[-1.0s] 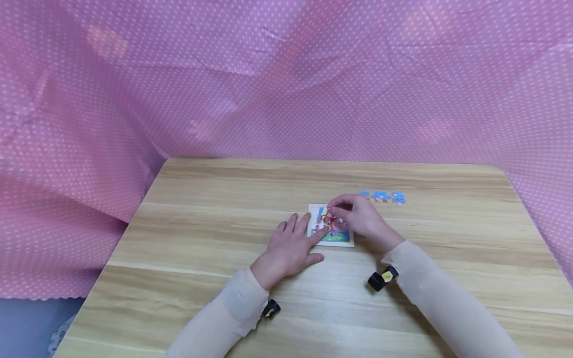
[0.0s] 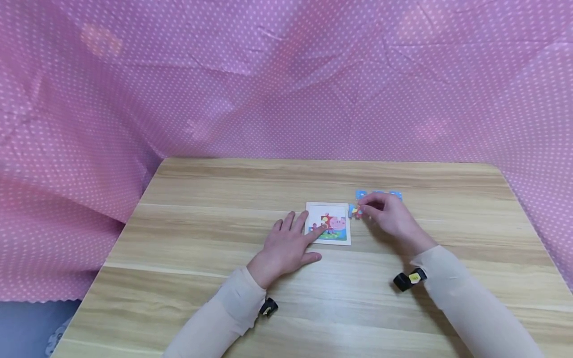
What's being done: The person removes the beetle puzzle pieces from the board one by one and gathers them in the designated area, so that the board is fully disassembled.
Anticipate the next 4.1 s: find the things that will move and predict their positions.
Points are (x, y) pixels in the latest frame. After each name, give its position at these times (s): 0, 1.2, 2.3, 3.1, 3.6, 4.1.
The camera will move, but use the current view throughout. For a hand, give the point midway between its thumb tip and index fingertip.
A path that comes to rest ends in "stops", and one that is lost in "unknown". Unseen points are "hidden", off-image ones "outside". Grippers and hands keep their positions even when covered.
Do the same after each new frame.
left hand: (320, 240) (320, 241) (321, 241) (332, 241) stops
right hand: (355, 207) (357, 212) (359, 214) (339, 212) (327, 212) (324, 214)

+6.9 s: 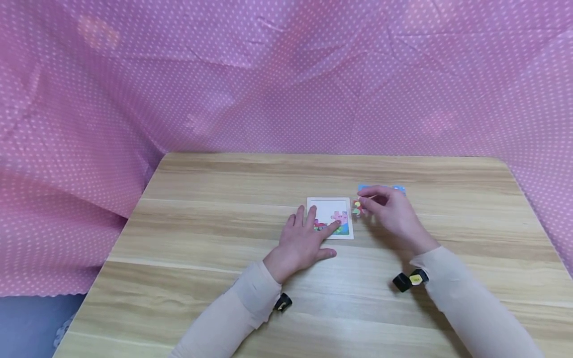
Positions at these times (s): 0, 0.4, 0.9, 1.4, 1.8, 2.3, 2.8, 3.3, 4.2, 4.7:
red and yellow puzzle piece: (358, 208) (372, 207) (382, 207) stops
right hand: (354, 198) (369, 197) (380, 197) (379, 200) (381, 208) (379, 207) (377, 201) (349, 207) (333, 214) (333, 213)

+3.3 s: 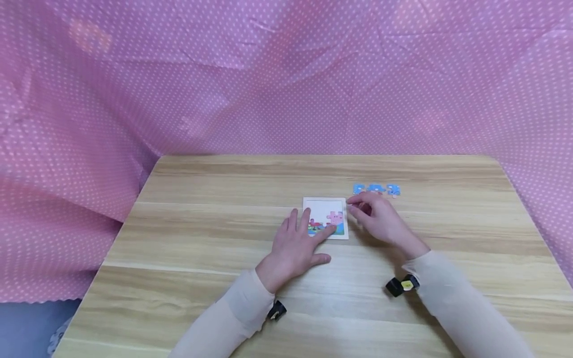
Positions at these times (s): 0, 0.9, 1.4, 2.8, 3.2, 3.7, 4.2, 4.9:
pink puzzle piece: (336, 217) (332, 217) (333, 216) (347, 212) (365, 208) (383, 206) (394, 206) (393, 205)
right hand: (344, 207) (329, 213) (328, 212) (344, 207) (361, 203) (380, 202) (391, 200) (391, 202)

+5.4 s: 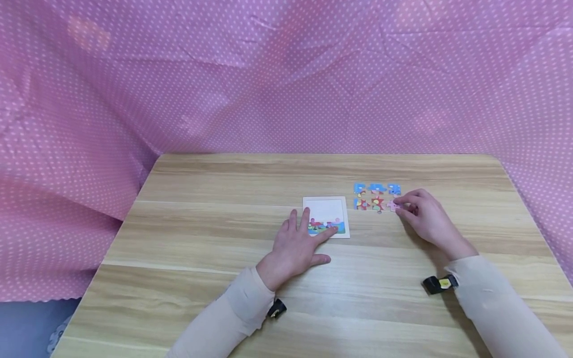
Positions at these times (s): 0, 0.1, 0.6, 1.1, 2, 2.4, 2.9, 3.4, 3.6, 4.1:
right hand: (391, 207) (391, 206) (391, 205) (363, 210) (313, 217) (309, 220) stops

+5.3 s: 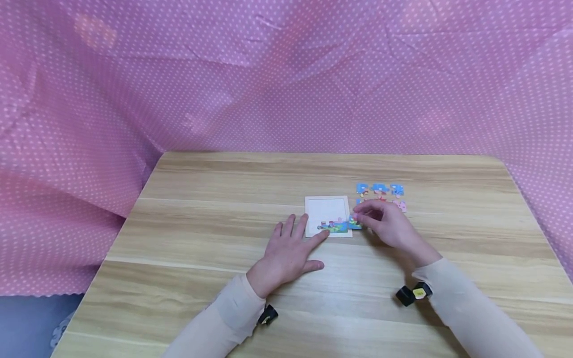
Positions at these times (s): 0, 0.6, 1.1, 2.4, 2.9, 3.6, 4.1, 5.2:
right hand: (350, 215) (358, 216) (358, 225) (358, 223) (358, 223) (341, 218) (329, 217) (315, 211)

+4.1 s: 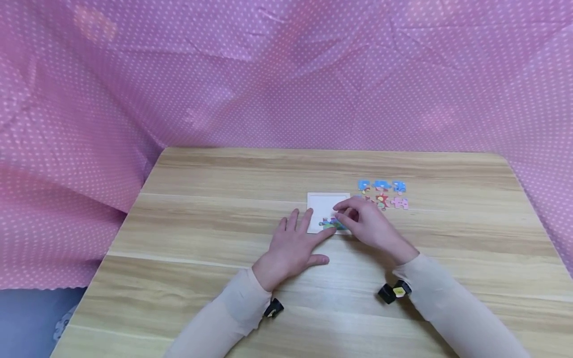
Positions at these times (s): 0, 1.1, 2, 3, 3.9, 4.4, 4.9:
green puzzle piece: (329, 224) (322, 217) (322, 218) (321, 217) (340, 209) (363, 215) (380, 219)
right hand: (331, 214) (316, 208) (316, 209) (315, 212) (337, 203) (359, 208) (375, 214)

